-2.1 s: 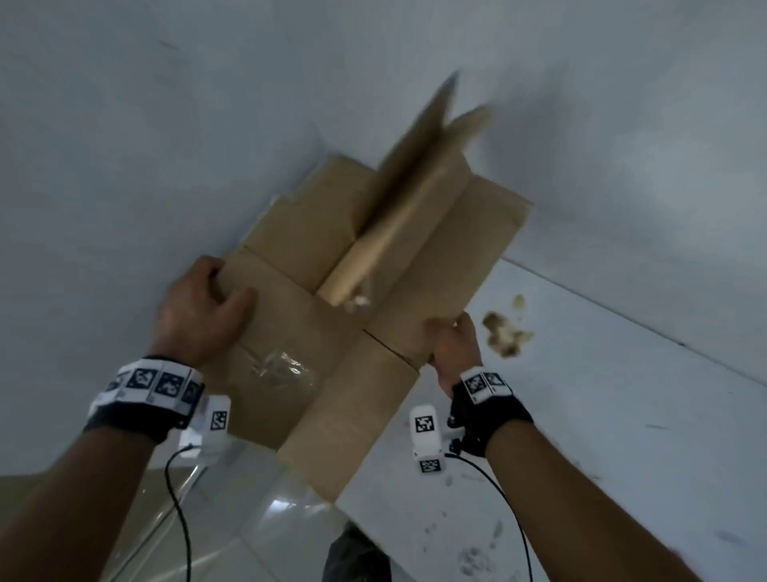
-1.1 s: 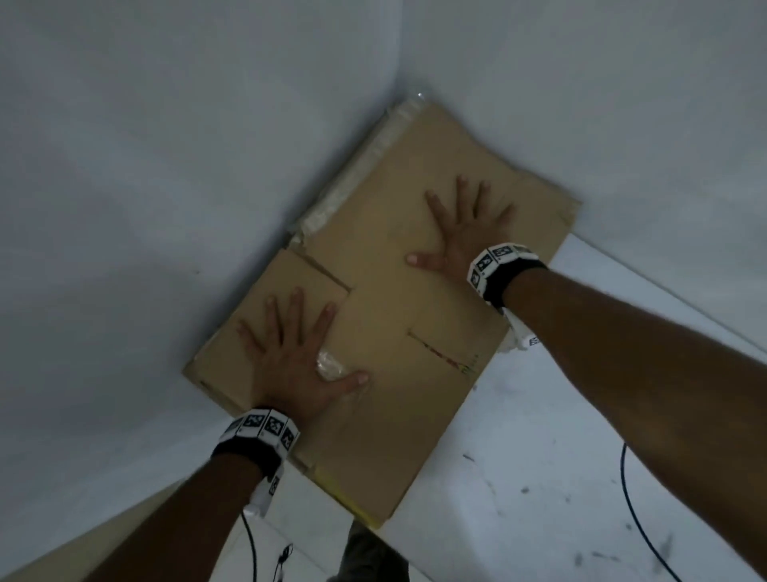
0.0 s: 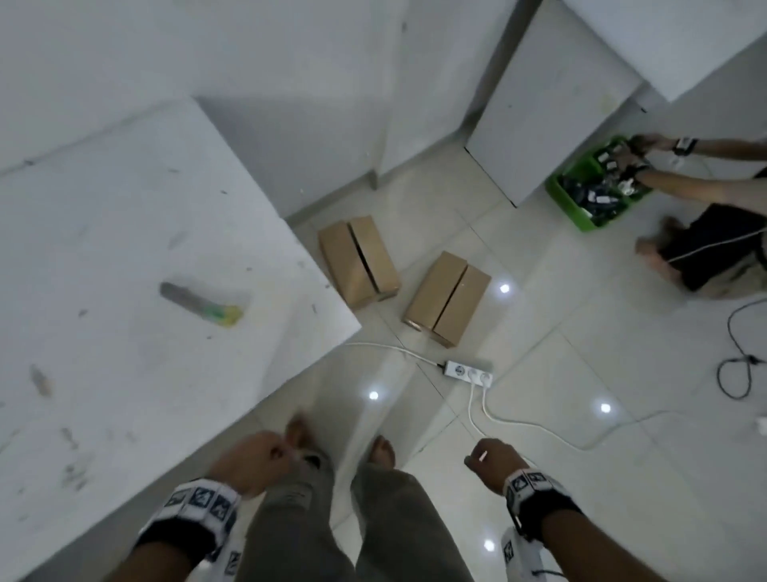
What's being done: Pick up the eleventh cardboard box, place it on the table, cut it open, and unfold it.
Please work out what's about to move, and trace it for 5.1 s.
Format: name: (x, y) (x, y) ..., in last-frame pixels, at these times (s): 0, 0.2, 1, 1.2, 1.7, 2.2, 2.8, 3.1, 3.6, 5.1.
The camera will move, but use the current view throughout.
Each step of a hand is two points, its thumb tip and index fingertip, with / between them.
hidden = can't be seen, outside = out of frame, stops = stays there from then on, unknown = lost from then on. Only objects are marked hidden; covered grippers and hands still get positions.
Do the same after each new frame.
taped cardboard box with orange print inside: (447, 298) (447, 298) (457, 291) (469, 278) (486, 103) outside outside outside outside outside
utility knife with green and yellow handle: (201, 305) (201, 305) (201, 305) (201, 305) (201, 305) (201, 305) (155, 253) (21, 242) outside outside
left hand: (301, 453)/(279, 470) (408, 396)/(396, 402) (430, 328)/(412, 302) (452, 322)/(443, 277) (467, 197)/(400, 139) outside outside outside outside outside
right hand: (463, 463)/(473, 465) (476, 399)/(483, 404) (447, 327)/(462, 332) (476, 294)/(493, 293) (549, 104)/(567, 48) (165, 341)/(174, 286) (157, 274)/(159, 255) (35, 233)/(32, 245) outside outside

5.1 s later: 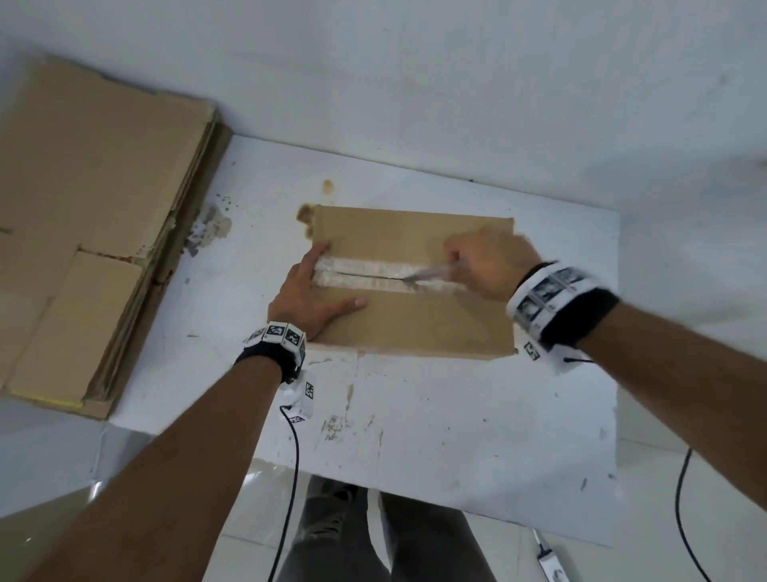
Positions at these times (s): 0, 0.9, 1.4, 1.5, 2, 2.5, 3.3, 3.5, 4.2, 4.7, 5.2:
taped cardboard box with orange print inside: (411, 283) (411, 291) (413, 291) (415, 292) (417, 293) (416, 291) (429, 300) (426, 300) (428, 301) (430, 302) (423, 311)
utility knife with green and yellow handle: (436, 272) (469, 290) (526, 295) (530, 294) (547, 299) (544, 315) (542, 327) (553, 333) (547, 346) (555, 367) (454, 214)
left hand: (366, 300)/(330, 242) (438, 324)/(429, 291) (449, 326)/(422, 292) (452, 322)/(421, 291) (455, 322)/(416, 294) (454, 318)/(413, 293) (458, 310)/(454, 261) (457, 314)/(452, 259) (461, 306)/(448, 276) (444, 305)/(448, 280) (362, 345)/(313, 353)
right hand: (446, 262)/(459, 265) (491, 285)/(503, 285) (532, 298)/(553, 300) (538, 299)/(559, 301) (562, 300)/(584, 302) (571, 314)/(583, 332) (573, 341)/(562, 358) (578, 352)/(566, 368) (568, 364)/(560, 366) (592, 391)/(595, 403) (478, 238)/(473, 222)

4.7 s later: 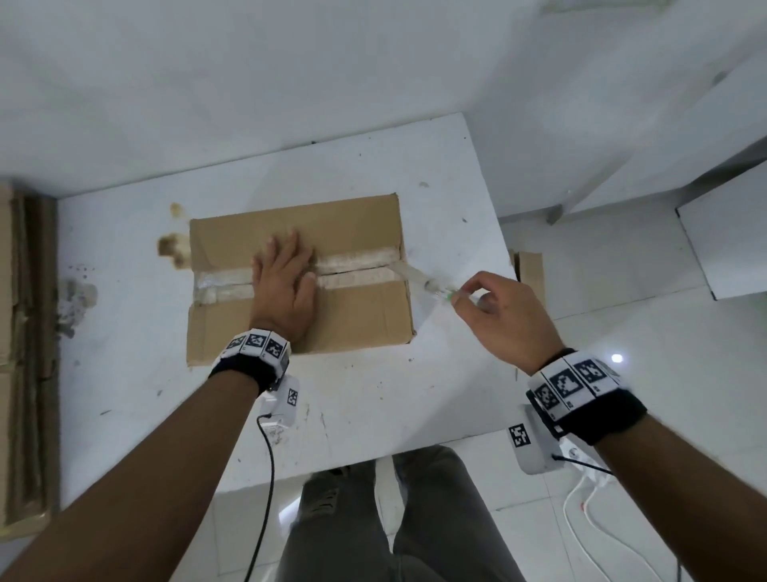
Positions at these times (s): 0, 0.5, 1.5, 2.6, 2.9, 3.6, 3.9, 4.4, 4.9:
taped cardboard box with orange print inside: (300, 278) (292, 290) (261, 339) (200, 332) (197, 332) (168, 316) (170, 319) (198, 325) (198, 326)
utility knife with green and yellow handle: (431, 286) (280, 187) (314, 269) (336, 302) (323, 276) (292, 258) (283, 258) (313, 331) (349, 277)
left hand: (310, 275)/(311, 249) (242, 349)/(210, 376) (279, 313)/(233, 248) (242, 304)/(232, 277) (234, 301)/(229, 277) (156, 291)/(154, 267) (161, 291)/(158, 267) (227, 290)/(224, 267) (268, 280)/(252, 303)
right hand: (456, 294)/(463, 303) (312, 198)/(303, 184) (322, 275)/(340, 251) (336, 295)/(348, 309) (324, 269)/(351, 286) (279, 239)/(294, 256) (265, 239)/(287, 258) (327, 323)/(346, 332) (351, 286)/(361, 275)

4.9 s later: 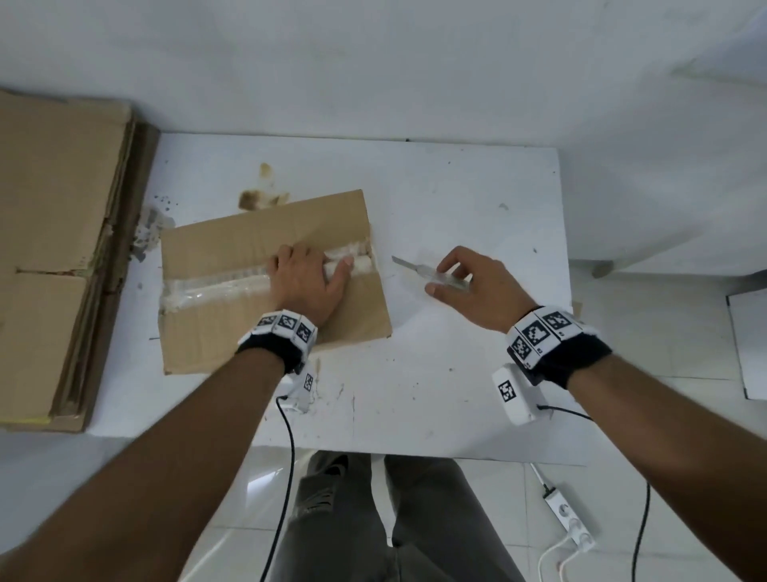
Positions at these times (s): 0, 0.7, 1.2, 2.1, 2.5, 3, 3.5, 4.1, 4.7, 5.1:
taped cardboard box with orange print inside: (273, 282) (265, 252) (296, 275) (311, 295) (323, 226) (338, 166) (285, 189) (249, 234) (256, 234) (274, 223)
utility knife with green and yellow handle: (434, 275) (396, 249) (438, 305) (457, 284) (451, 294) stops
left hand: (349, 257)/(323, 275) (291, 225)/(275, 258) (364, 267)/(349, 287) (319, 407)/(294, 336) (337, 285)/(302, 266) (293, 223)/(295, 192) (305, 188)/(281, 232) (295, 325)/(204, 244) (177, 269)/(179, 304) (198, 244)/(165, 272)
right hand: (430, 284)/(441, 276) (393, 255)/(390, 246) (429, 310)/(428, 299) (461, 308)/(457, 266) (390, 299)/(422, 275) (330, 203)/(383, 184) (344, 185)/(337, 147) (234, 310)/(265, 250) (358, 256)/(362, 305) (360, 208)/(375, 222)

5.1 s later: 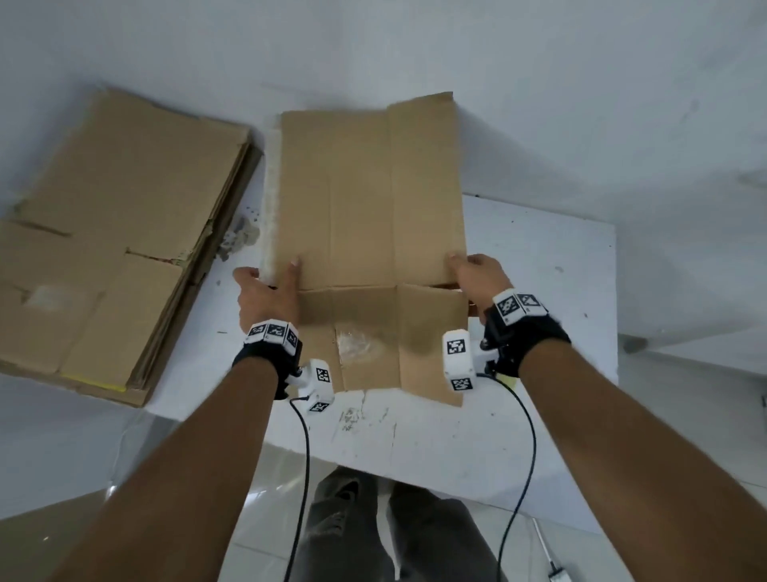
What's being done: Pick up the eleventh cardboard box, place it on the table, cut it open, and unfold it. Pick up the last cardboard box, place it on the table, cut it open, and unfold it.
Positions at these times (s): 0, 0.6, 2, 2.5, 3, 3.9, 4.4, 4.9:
taped cardboard box with orange print inside: (366, 250) (373, 304) (376, 300) (375, 323) (186, 244) (77, 226) hidden hidden
left hand: (299, 257)/(262, 275) (357, 325)/(330, 286) (375, 324)/(350, 268) (310, 317)/(299, 320) (57, 254)/(23, 176) (132, 331)/(104, 302) unknown
right hand: (445, 250)/(452, 263) (388, 324)/(410, 290) (386, 348)/(415, 312) (434, 312)/(451, 307) (274, 253)/(275, 227) (199, 292)/(226, 278) unknown

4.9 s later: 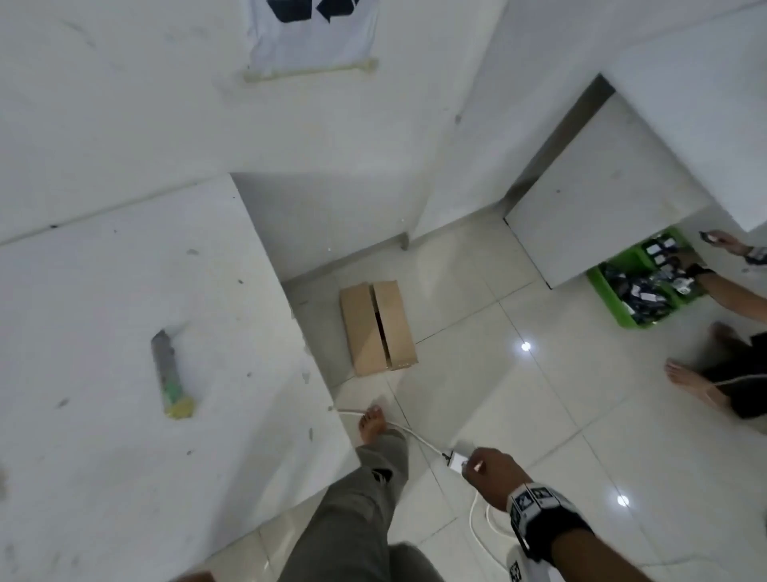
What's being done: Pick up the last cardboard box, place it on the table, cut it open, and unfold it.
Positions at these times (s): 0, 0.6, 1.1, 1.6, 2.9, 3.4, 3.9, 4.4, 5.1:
taped brown cardboard box: (378, 326) (378, 326) (379, 323) (402, 278) outside outside outside outside outside
utility knife with green and yellow handle: (170, 374) hidden hidden hidden (161, 361) (7, 271) outside outside outside
right hand: (464, 474)/(470, 477) (431, 328)/(434, 330) (407, 355)/(417, 350) (410, 261)/(424, 247) (141, 407)/(167, 356) outside outside outside outside

